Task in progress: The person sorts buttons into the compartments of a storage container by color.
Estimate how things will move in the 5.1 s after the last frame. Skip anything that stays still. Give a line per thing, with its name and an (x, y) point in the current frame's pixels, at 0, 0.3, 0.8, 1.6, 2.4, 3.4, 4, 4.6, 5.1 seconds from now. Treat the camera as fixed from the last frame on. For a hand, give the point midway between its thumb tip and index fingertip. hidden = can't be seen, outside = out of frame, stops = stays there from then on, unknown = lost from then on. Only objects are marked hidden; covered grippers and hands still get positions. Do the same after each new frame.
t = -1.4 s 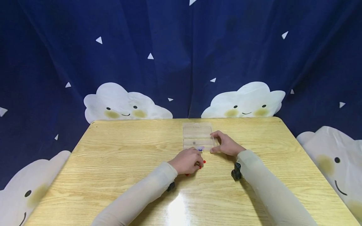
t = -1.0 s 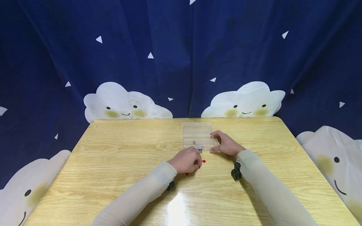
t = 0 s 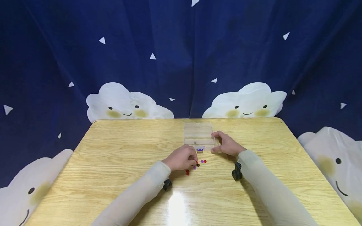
red button: (197, 164) (194, 162) (190, 159) (189, 151) (192, 143) (193, 142) (193, 141) (192, 142) (192, 147)
left hand: (197, 163) (195, 161) (191, 158) (190, 151) (192, 143) stops

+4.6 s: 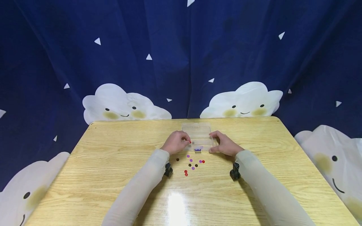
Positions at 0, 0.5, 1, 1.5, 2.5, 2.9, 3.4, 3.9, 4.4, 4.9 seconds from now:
left hand: (191, 142) (191, 142) (190, 142) (182, 148) (187, 167) (188, 169) (188, 171) (186, 171) stops

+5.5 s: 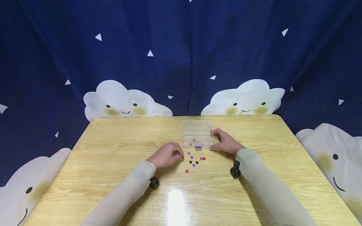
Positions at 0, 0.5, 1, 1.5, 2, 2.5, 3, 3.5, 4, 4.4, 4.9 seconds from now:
red button: (183, 158) (180, 154) (178, 149) (178, 145) (183, 143) (186, 141) stops
left hand: (184, 157) (181, 153) (179, 149) (179, 145) (184, 143) (187, 141) (188, 140) stops

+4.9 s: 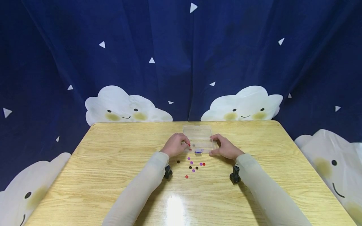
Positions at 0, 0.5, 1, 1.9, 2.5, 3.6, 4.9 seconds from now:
left hand: (190, 145) (187, 147) (187, 148) (191, 161) (196, 167) (197, 170) (195, 167)

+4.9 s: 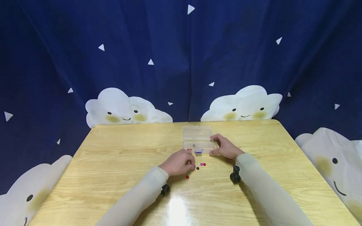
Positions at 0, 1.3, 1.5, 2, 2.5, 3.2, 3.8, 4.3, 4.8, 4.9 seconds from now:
purple button: (194, 169) (189, 150) (189, 148) (192, 144) (191, 140) (198, 142) (203, 144) (204, 146) stops
left hand: (195, 167) (190, 150) (189, 147) (192, 144) (192, 141) (198, 142) (203, 144) (205, 146) stops

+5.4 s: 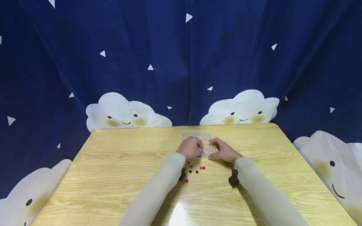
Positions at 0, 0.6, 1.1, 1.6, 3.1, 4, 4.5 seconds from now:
left hand: (203, 149) (197, 154) (198, 164) (192, 171) (199, 171) (198, 171) (196, 169)

